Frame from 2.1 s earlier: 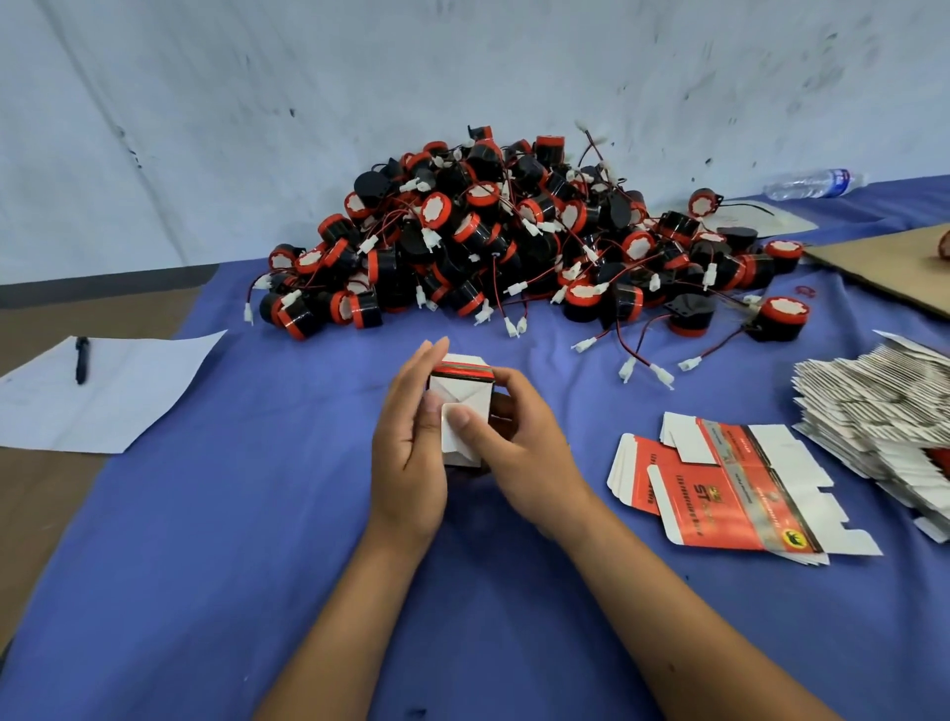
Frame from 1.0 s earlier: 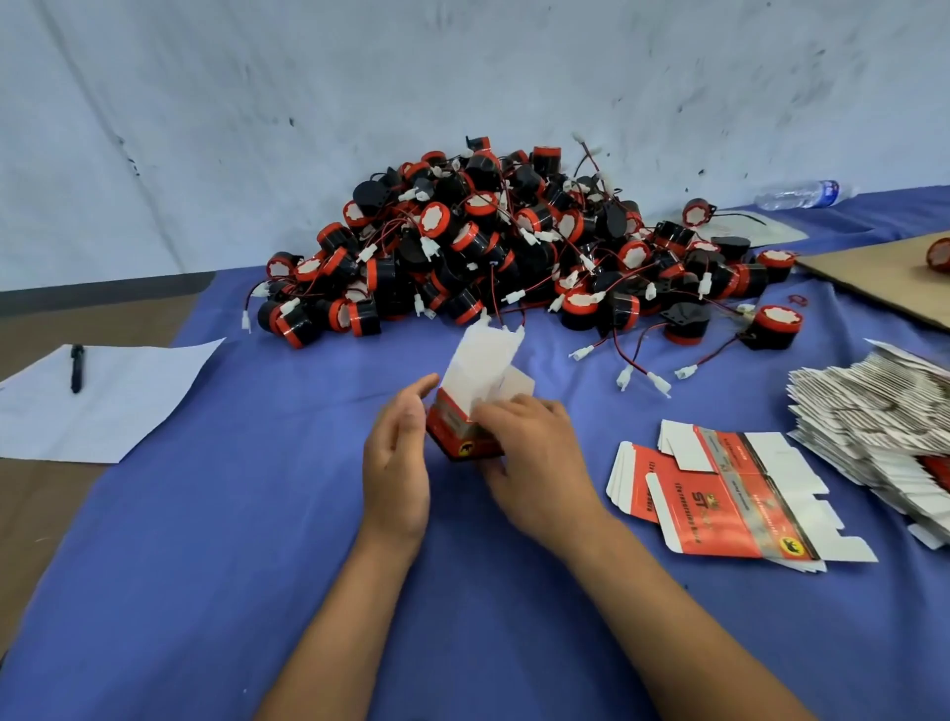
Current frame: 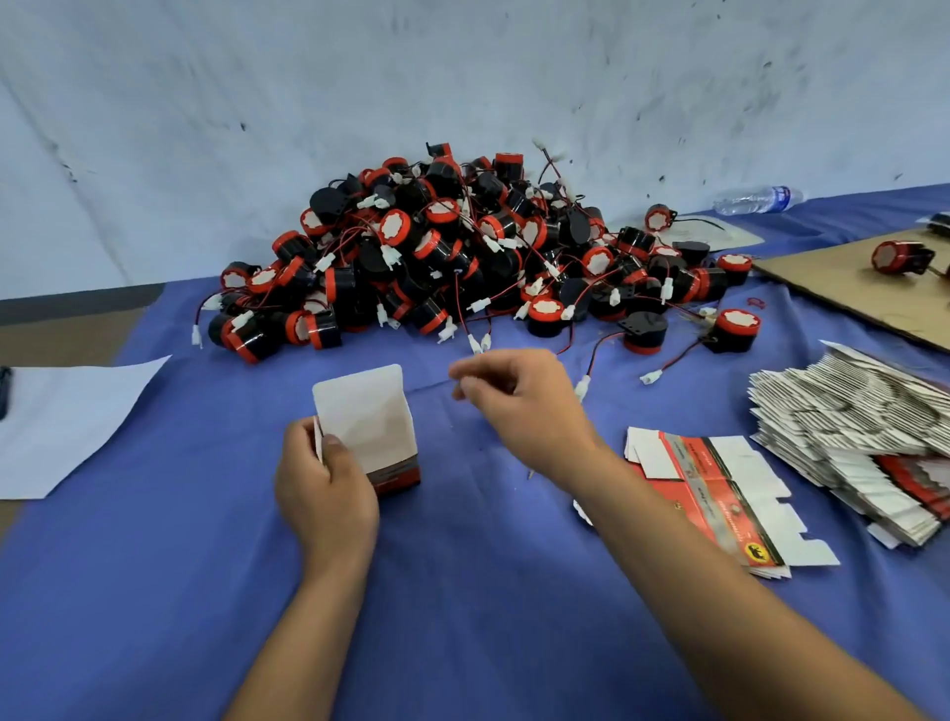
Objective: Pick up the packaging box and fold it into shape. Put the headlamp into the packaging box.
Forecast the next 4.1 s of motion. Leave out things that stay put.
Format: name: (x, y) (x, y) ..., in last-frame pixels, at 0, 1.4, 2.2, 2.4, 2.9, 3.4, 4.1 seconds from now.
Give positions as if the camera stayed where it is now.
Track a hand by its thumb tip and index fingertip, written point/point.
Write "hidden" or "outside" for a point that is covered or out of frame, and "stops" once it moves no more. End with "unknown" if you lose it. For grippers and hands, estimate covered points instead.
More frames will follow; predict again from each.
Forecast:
red and white packaging box: (373, 446) (367, 471) (376, 426) (393, 447) (389, 449) (406, 433) (414, 432)
black and red headlamp with wire: (502, 384) (336, 423) (361, 449) (367, 455) hidden hidden hidden
left hand: (320, 441)/(331, 436) (321, 431)/(356, 414) (374, 440)/(367, 418) (377, 439)/(368, 424) (402, 434)/(381, 441) (405, 436)/(391, 447) (374, 460)/(368, 479)
right hand: (473, 382)/(453, 380) (357, 443)/(335, 391) (380, 466)/(379, 436) (384, 475)/(420, 447) (411, 420)/(397, 428) (414, 419)/(412, 431) (368, 433)/(396, 470)

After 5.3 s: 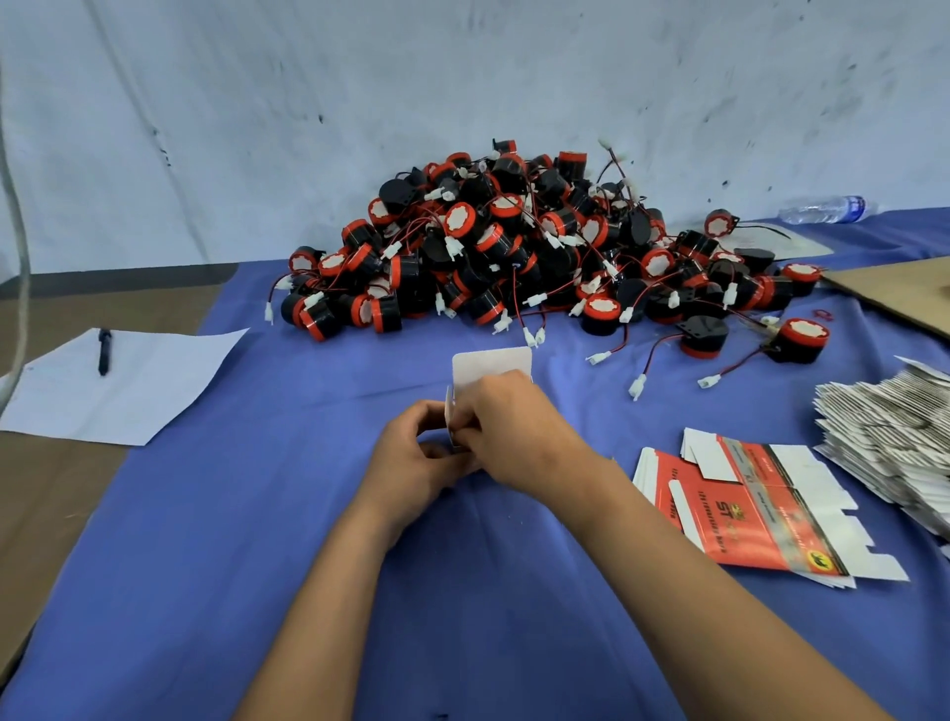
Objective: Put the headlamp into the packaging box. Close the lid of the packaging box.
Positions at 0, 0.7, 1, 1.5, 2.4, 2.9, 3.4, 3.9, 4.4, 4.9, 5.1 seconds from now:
red and white packaging box: (487, 413) (493, 427) (496, 428) (496, 449) (489, 449) (487, 449) (489, 440) (482, 437) (483, 432) outside outside
black and red headlamp with wire: hidden (496, 429) (494, 431) (491, 453) hidden hidden hidden hidden hidden hidden hidden
left hand: (480, 460)/(467, 431) (481, 460)/(467, 422) (479, 465)/(467, 425) (460, 428)/(466, 419) (487, 466)/(483, 441) (480, 485)/(479, 411) (471, 445)/(473, 436) (479, 457)/(465, 452) (484, 462)/(484, 438) outside unknown
right hand: (478, 428)/(474, 450) (543, 368)/(523, 366) (585, 385)/(564, 380) (517, 416)/(500, 403) (483, 470)/(501, 442) (506, 429)/(474, 409) (507, 440)/(473, 414) (508, 441)/(498, 434) (517, 474)/(488, 421) outside outside

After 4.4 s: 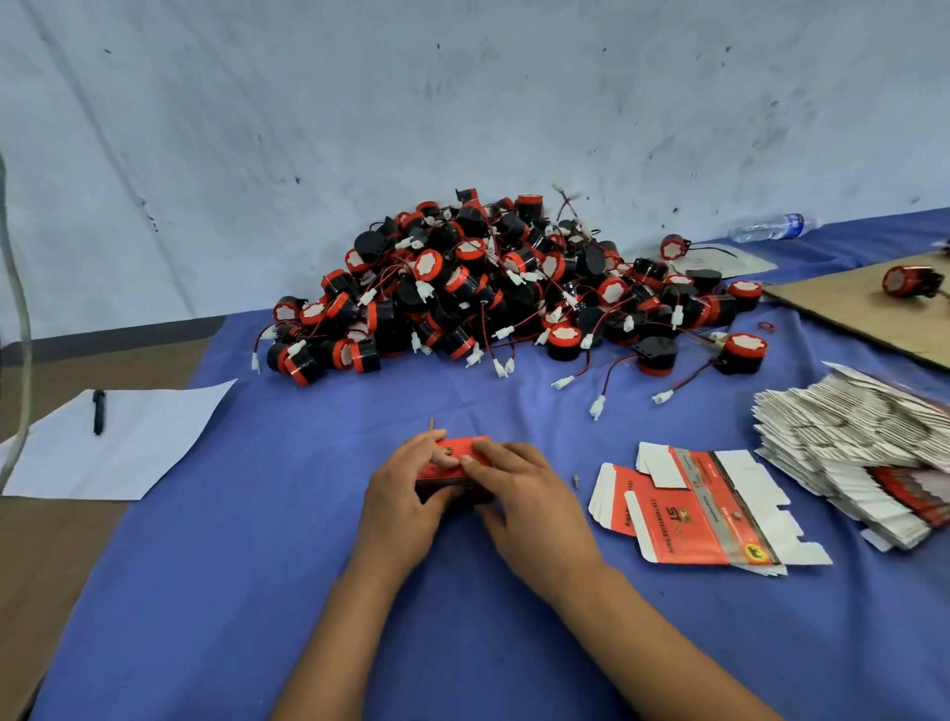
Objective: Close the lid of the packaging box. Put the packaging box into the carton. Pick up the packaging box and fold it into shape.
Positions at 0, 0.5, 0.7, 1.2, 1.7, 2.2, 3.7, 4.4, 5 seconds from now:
red and white packaging box: (454, 461) (894, 348) outside hidden hidden hidden hidden hidden hidden
red and white packaging box: (712, 508) (712, 508) (712, 508) (712, 508) (727, 507) (698, 505) (444, 469) (461, 464) (463, 443)
left hand: (459, 489)/(455, 466) (850, 316)/(870, 305) outside outside (712, 535)/(725, 487) (670, 519)/(701, 479) (407, 471)/(419, 450) (475, 496)/(431, 384) (456, 428)/(456, 394)
right hand: (488, 498)/(458, 451) (858, 385)/(914, 356) outside outside (744, 563)/(695, 441) (713, 558)/(683, 464) (437, 518)/(455, 394) (474, 422)/(436, 453) (463, 442)/(463, 429)

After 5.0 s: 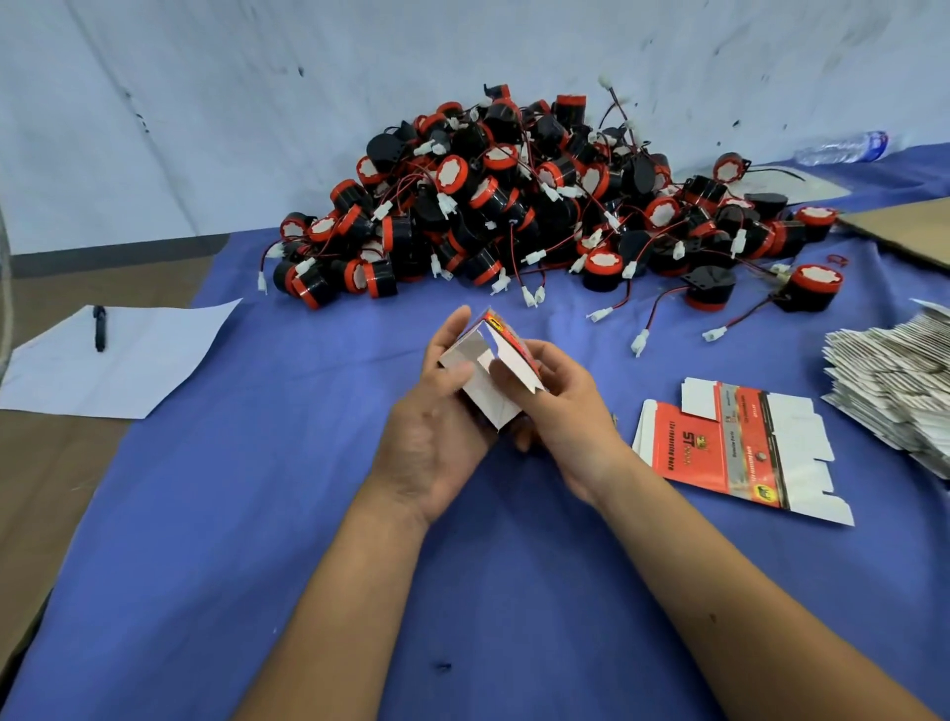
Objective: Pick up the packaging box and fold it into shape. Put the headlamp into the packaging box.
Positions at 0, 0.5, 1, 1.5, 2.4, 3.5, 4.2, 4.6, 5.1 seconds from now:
red and white packaging box: (493, 372) (463, 360) (490, 377) (482, 381) (471, 369) (430, 387) (443, 383) (453, 379) (451, 373)
black and red headlamp with wire: (603, 271) (603, 271) (603, 271) (603, 271) (594, 260) (508, 345) (456, 378) (449, 385) hidden
black and red headlamp with wire: hidden hidden hidden hidden hidden (585, 309) (579, 337) stops
left hand: (487, 354)/(486, 317) (453, 332)/(438, 307) (460, 343)/(480, 313) (440, 345)/(471, 328) (431, 348)/(436, 343) (393, 362)/(396, 343) (400, 369)/(426, 350) (440, 379)/(420, 341) (449, 374)/(454, 377)
right hand: (492, 371)/(492, 358) (466, 399)/(459, 342) (478, 365)/(487, 347) (478, 382)/(479, 354) (576, 290)/(575, 277) (484, 361)/(519, 332) (446, 399)/(450, 353) (516, 382)/(514, 344) (475, 375)/(462, 376)

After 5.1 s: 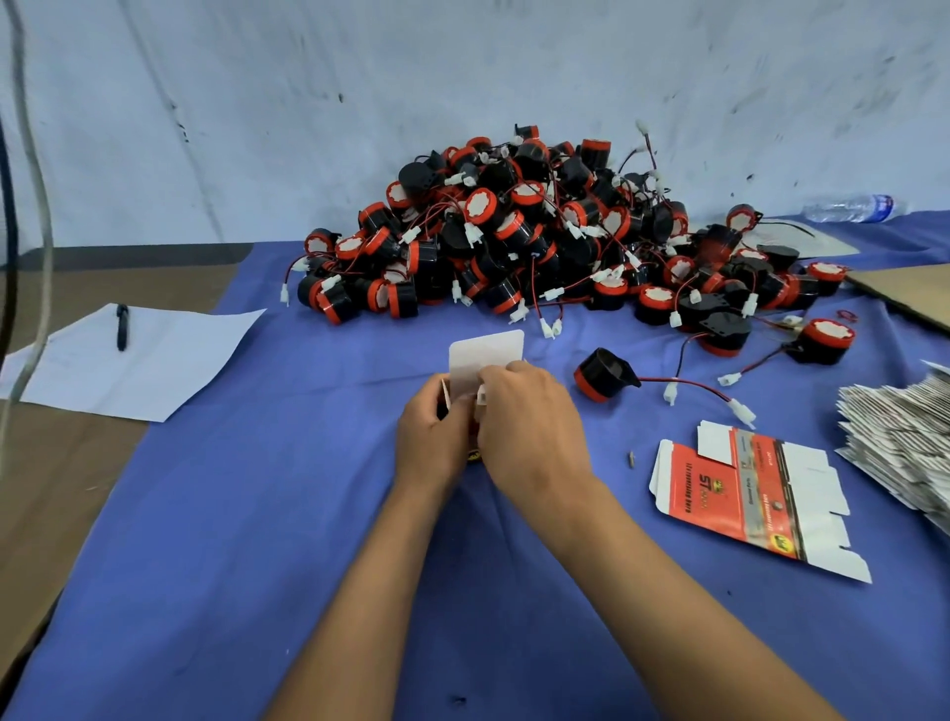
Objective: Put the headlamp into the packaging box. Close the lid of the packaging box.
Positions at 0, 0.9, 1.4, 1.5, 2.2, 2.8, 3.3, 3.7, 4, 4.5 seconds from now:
red and white packaging box: (478, 401) (490, 394) (493, 398) (496, 399) (496, 396) (494, 398) (505, 399) (506, 411) (513, 423) (496, 434)
left hand: (472, 401)/(477, 404) (492, 406)/(498, 395) (492, 411)/(497, 403) (497, 407)/(499, 393) (500, 412)/(495, 406) (486, 413)/(494, 413) (509, 446)/(506, 389) (489, 448)/(488, 389) (482, 407)/(492, 392) (462, 427)/(481, 418)
right hand: (500, 405)/(488, 404) (516, 402)/(498, 394) (509, 411)/(484, 395) (522, 417)/(494, 421) (492, 402)/(481, 413) (477, 393)/(483, 423) (497, 410)/(498, 428) (557, 356)/(550, 362) (517, 401)/(516, 381) (499, 443)/(498, 414)

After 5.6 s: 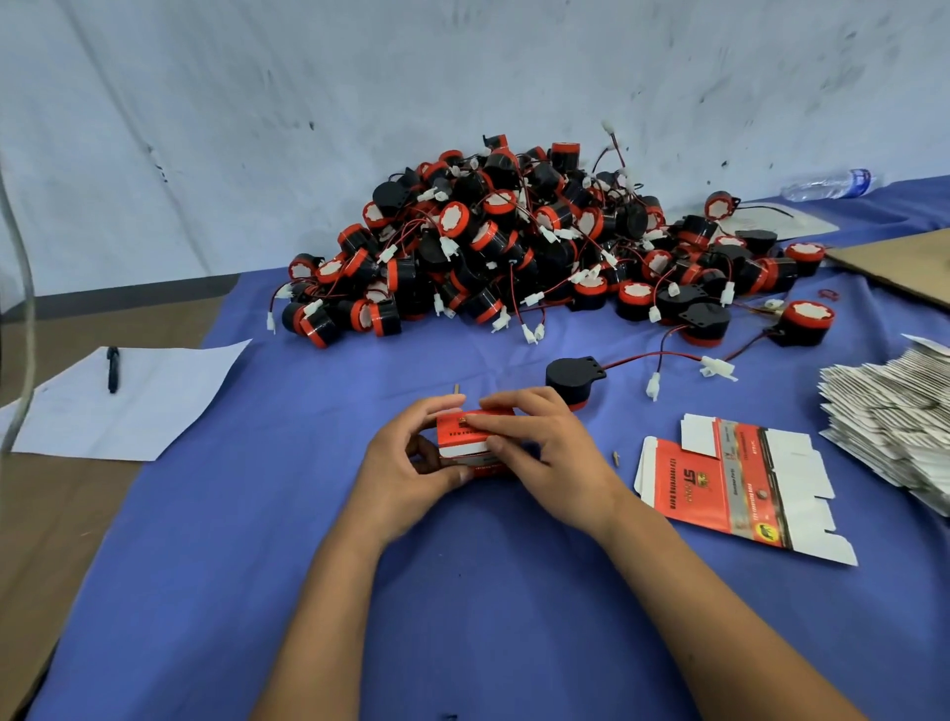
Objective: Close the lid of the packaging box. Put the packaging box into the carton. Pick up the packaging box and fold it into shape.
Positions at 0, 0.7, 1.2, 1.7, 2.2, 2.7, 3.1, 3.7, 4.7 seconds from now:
red and white packaging box: (472, 442) (480, 432) (485, 457) hidden hidden hidden hidden hidden hidden
red and white packaging box: (747, 483) (747, 483) (747, 483) (747, 483) (747, 483) (738, 486) (723, 392) (484, 429) (479, 447)
left hand: (468, 473)/(464, 401) (466, 457)/(459, 415) (492, 466)/(518, 450) unknown
right hand: (493, 435)/(471, 413) (510, 453)/(495, 439) (536, 492)/(514, 437) unknown

